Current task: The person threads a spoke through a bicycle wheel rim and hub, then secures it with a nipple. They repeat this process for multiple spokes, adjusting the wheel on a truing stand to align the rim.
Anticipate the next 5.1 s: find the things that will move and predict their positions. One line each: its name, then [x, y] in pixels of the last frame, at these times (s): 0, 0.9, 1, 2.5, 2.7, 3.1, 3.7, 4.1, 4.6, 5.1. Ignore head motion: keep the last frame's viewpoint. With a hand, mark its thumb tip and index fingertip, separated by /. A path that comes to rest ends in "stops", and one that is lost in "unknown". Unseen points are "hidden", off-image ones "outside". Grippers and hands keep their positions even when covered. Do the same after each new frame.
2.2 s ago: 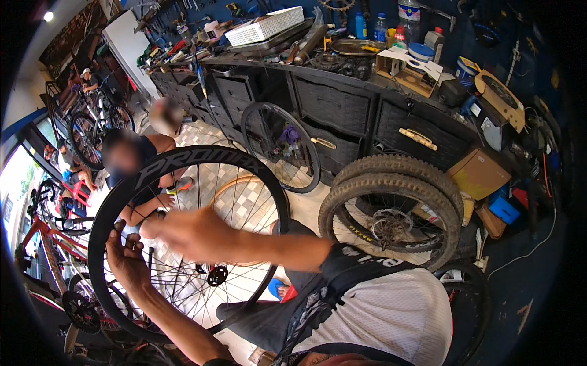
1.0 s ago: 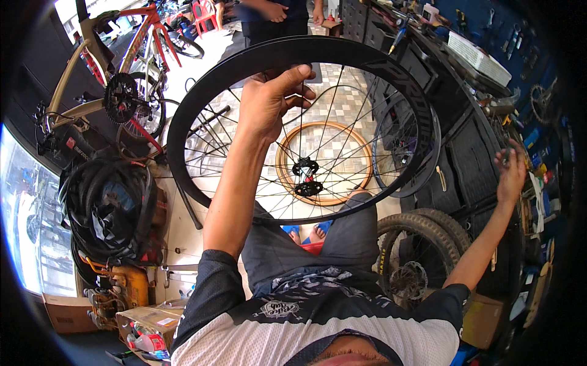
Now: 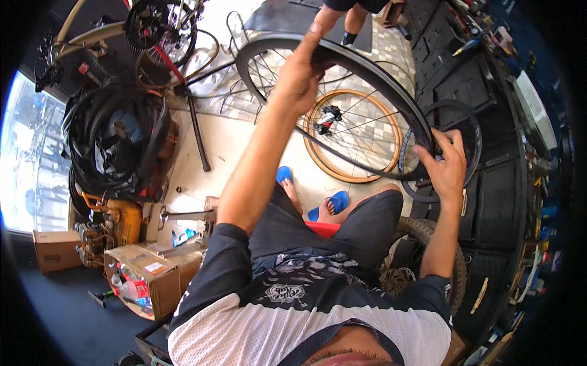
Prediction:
black Promax bicycle wheel: [332, 110] [334, 121] [351, 115] [398, 125] [400, 130] [422, 122] [429, 127] [450, 175] [458, 248] [441, 264]
black Promax bicycle wheel: [440, 151] [440, 151] [440, 151] [440, 151] [440, 151] [440, 151] [440, 151] [440, 151] [441, 148] [426, 151]
metal truing stand with wooden base: [193, 220] [193, 220] [190, 225] [239, 182] [238, 180] [268, 162] [277, 142] [289, 138] stops
left hand: [320, 33]/[332, 44] [185, 196]/[172, 197] [177, 214]/[153, 213] [221, 178]/[217, 173] [219, 165]/[221, 169] [246, 143]/[244, 149] [269, 123]/[258, 110] [391, 116]/[391, 104] [480, 144]/[473, 138] [465, 154]/[454, 140]
right hand: [422, 146]/[435, 131] [389, 77]/[390, 87] [407, 74]/[408, 82] [437, 145]/[438, 143] [429, 142]/[430, 138] [439, 145]/[441, 141] [447, 146]/[446, 143] [479, 235]/[479, 227] [469, 327]/[473, 315] [457, 333]/[457, 327]

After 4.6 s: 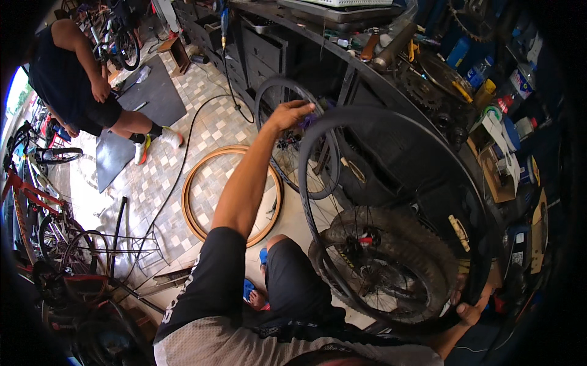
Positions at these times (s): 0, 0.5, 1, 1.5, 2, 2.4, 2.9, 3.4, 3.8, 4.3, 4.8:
black Promax bicycle wheel: [390, 224] [388, 250] [364, 237] [293, 155] [302, 155] [312, 146] [313, 140] stops
black Promax bicycle wheel: [295, 137] [293, 146] [229, 157] [188, 195] [177, 214] [180, 228] [206, 200] [235, 213] [245, 190] [238, 181] [178, 234]
metal truing stand with wooden base: [179, 274] [179, 274] [179, 274] [179, 274] [179, 274] [179, 274] [179, 274] [179, 274] [186, 282] [192, 276] [201, 279]
left hand: [312, 105]/[306, 103] [319, 118]/[300, 116] [214, 135]/[211, 126] [168, 221]/[168, 219] [167, 262]/[164, 255] [175, 281]/[175, 280] [215, 274]/[193, 256] [169, 274]/[149, 272] [168, 255]/[172, 256] [171, 236]/[174, 239] [201, 266]/[195, 265]
right hand: [462, 307]/[464, 276] [453, 317]/[456, 295] [432, 279]/[426, 246] [306, 145]/[307, 140] [308, 139]/[310, 132] [332, 127]/[335, 111] [192, 244]/[195, 218] [206, 225]/[208, 205] [238, 226]/[241, 190] [229, 275]/[236, 212] outside/[197, 331]

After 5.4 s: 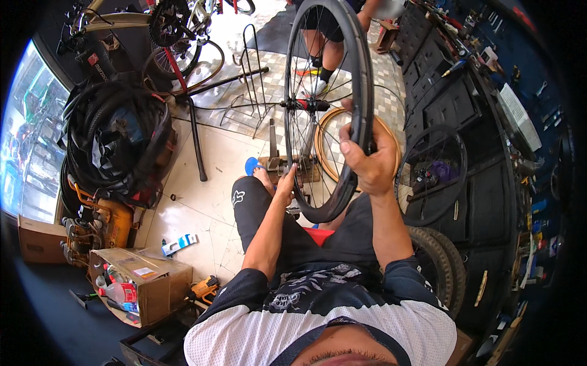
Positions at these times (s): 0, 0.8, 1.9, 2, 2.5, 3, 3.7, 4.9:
black Promax bicycle wheel: [323, 106] [300, 121] [286, 114] [284, 114] [287, 97] [290, 95] [297, 88] [287, 96]
metal truing stand with wooden base: [288, 167] [283, 161] [312, 139] [312, 139] [290, 180] [292, 174] [290, 176] [295, 172]
left hand: [294, 164]/[297, 173] [298, 168]/[294, 169] [282, 76]/[269, 55] [281, 73]/[268, 53] [271, 64]/[236, 61] [270, 61]/[240, 58] [293, 65]/[262, 60] [308, 70]/[259, 58]
right hand: [341, 144]/[345, 102] [297, 132]/[300, 110] [277, 148]/[277, 126] [304, 137]/[300, 123] [312, 176]/[312, 168] [314, 162]/[311, 170] [311, 165]/[311, 173] [314, 167]/[321, 180]

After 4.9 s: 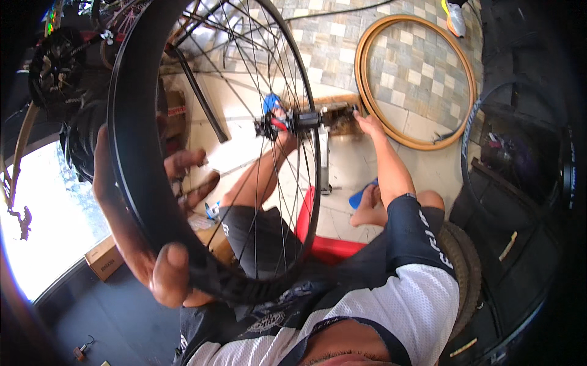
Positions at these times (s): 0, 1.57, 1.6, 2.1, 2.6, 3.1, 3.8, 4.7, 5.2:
black Promax bicycle wheel: [234, 128] [309, 112] [309, 112] [283, 110] [261, 105] [254, 130] [251, 174] [258, 221] [256, 220]
metal truing stand with wooden base: [326, 121] [316, 133] stops
small green spoke wrench: hidden hidden hidden [354, 175] [359, 165] [343, 173] [333, 204] [343, 197] [342, 198]
left hand: [179, 243]/[109, 134] [264, 218]/[267, 209] [263, 218]/[265, 208] [286, 182]/[290, 170] [288, 157]/[296, 150] [279, 178]/[295, 175] [279, 205]/[290, 202] [305, 251]/[300, 250] [302, 250]/[299, 250]
right hand: [352, 111]/[364, 124] [332, 156]/[337, 143] [329, 156]/[333, 143] [352, 177]/[343, 161] [359, 165]/[355, 152] [343, 174]/[342, 164] [314, 210]/[317, 205] [324, 200]/[325, 194] [323, 201]/[325, 195]

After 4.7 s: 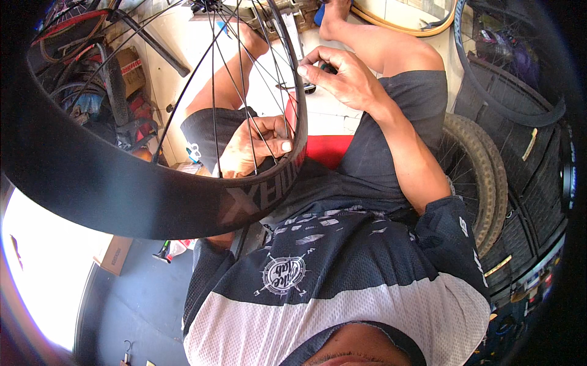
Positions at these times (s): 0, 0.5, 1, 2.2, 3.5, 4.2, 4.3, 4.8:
left hand: [290, 144]/[285, 148] [287, 146]/[285, 149] [275, 130]/[291, 142] [287, 148]/[284, 150] [278, 156]/[283, 153] [266, 148]/[276, 155] [248, 125]/[267, 133] [290, 149]/[279, 150]
right hand: [301, 73]/[303, 70] [300, 74]/[303, 72] [299, 75]/[304, 74] [299, 74]/[305, 72] [297, 77]/[304, 73] [297, 86]/[303, 79] stops

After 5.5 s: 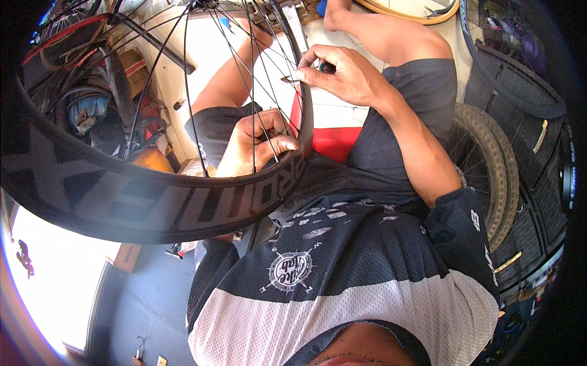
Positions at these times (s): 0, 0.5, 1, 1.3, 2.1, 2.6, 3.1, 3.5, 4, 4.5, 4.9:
black Promax bicycle wheel: [174, 81] [174, 76] [172, 75] [172, 73] [172, 69] stops
small green spoke wrench: [327, 67] [328, 64] [326, 64] [326, 64] [326, 65] [316, 92] [307, 113] [307, 111] [307, 110] [310, 85] [302, 102]
left hand: [297, 142]/[280, 145] [284, 125]/[292, 124] [297, 136]/[290, 134] [289, 135]/[290, 137] [291, 141]/[288, 140] [286, 145]/[286, 142] [284, 145]/[285, 144] [282, 144]/[283, 145] [283, 143]/[283, 143] [290, 132]/[288, 134] [278, 106]/[285, 107]
right hand: [299, 77]/[307, 72] [300, 72]/[306, 68] [299, 73]/[307, 69] [300, 73]/[307, 68] [299, 75]/[309, 69] [295, 114]/[299, 106] [294, 140]/[293, 129] [292, 134]/[295, 126] [295, 135]/[299, 124] [311, 90]/[300, 80] [311, 94]/[311, 84]

